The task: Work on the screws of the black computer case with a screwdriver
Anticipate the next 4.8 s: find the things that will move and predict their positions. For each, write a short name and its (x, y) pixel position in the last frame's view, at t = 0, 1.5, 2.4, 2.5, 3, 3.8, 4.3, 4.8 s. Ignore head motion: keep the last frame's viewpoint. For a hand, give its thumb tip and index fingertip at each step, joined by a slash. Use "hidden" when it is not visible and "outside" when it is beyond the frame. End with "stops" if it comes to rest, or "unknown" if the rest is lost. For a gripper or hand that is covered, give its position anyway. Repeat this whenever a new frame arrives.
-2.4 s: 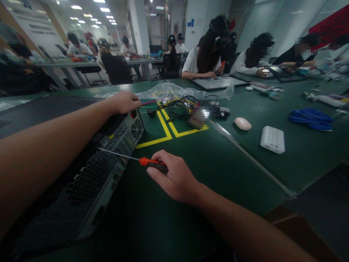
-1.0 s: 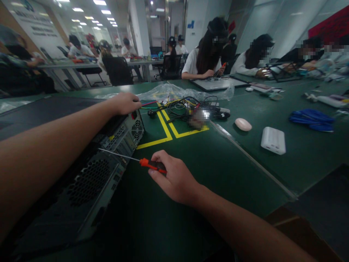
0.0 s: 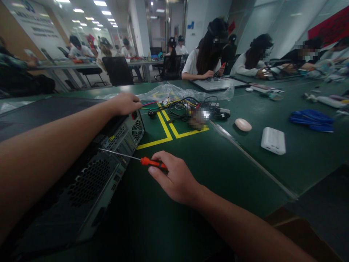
right hand: (148, 167)/(150, 165) (148, 170)/(151, 165) (144, 169)/(147, 166) (143, 175)/(147, 164) (147, 174)/(150, 167) (147, 173)/(151, 168) (147, 167)/(149, 165) (150, 171)/(150, 165)

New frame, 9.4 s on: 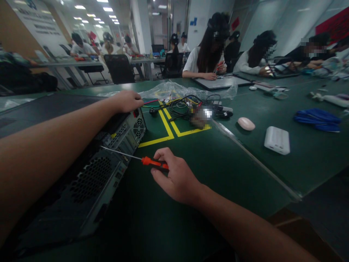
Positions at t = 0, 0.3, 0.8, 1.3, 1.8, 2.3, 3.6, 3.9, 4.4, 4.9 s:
orange and black screwdriver: (146, 161) (147, 159) (149, 154) (148, 155) stops
right hand: (151, 171)/(153, 162) (151, 167)/(154, 162) (154, 161)/(154, 155) (157, 162)/(160, 155) (154, 165)/(157, 159) (152, 163)/(156, 158) (152, 167)/(159, 160) stops

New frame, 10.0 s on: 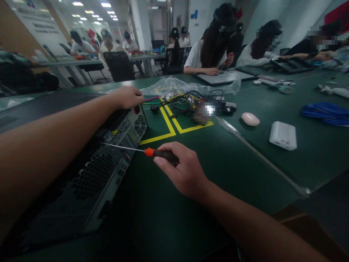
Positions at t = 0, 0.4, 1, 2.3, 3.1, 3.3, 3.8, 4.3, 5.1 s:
orange and black screwdriver: (149, 152) (147, 159) stops
right hand: (153, 157)/(155, 155) (147, 170)/(152, 160) (151, 168)/(155, 163) (152, 166)/(156, 159) (152, 165)/(156, 159) (150, 162)/(155, 163) (153, 170)/(155, 162) (153, 169)/(155, 163) (150, 160)/(152, 165)

